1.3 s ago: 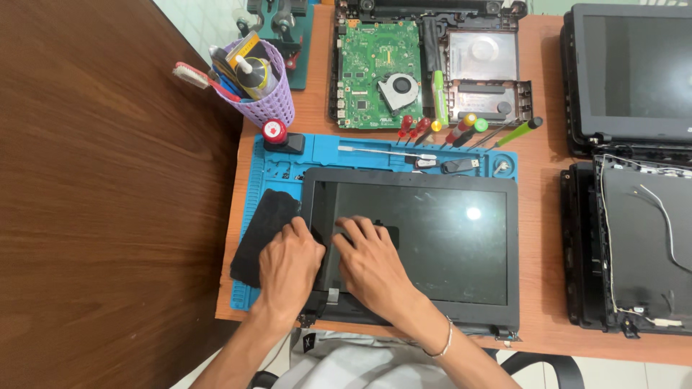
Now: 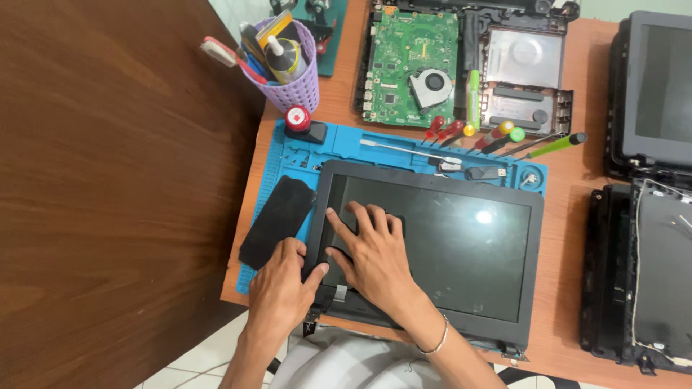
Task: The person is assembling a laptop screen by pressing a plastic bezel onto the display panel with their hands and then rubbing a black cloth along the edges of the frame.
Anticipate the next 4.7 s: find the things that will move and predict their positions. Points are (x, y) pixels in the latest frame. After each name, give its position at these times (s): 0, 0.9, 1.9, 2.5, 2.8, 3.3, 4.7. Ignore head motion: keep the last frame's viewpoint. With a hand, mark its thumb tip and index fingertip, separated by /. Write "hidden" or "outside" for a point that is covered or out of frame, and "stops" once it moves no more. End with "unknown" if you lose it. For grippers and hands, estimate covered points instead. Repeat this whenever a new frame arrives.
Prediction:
left hand: (324, 268)/(303, 254) (326, 264)/(305, 260) (328, 278)/(303, 268) (327, 276)/(305, 266) (322, 266)/(311, 263) (320, 284)/(313, 265) (340, 289)/(312, 279)
right hand: (332, 251)/(331, 213) (328, 255)/(333, 211) (327, 255)/(332, 211) (326, 254)/(332, 211) (351, 276)/(315, 254) (350, 270)/(311, 243) (335, 278)/(324, 260)

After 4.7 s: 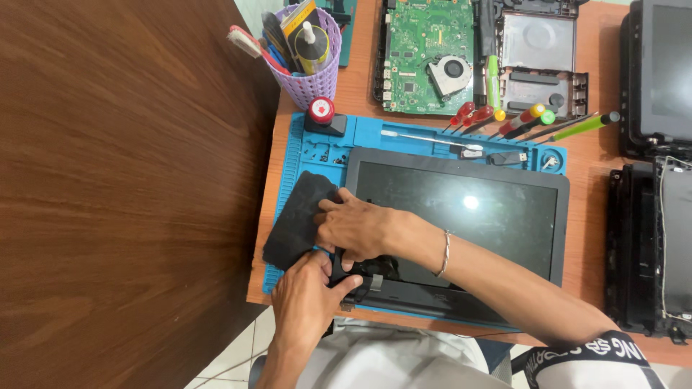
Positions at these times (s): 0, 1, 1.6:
left hand: (358, 281)/(329, 273) (349, 267)/(327, 278) (343, 268)/(331, 272)
right hand: (352, 271)/(339, 254) (356, 265)/(339, 242) (362, 245)/(337, 238)

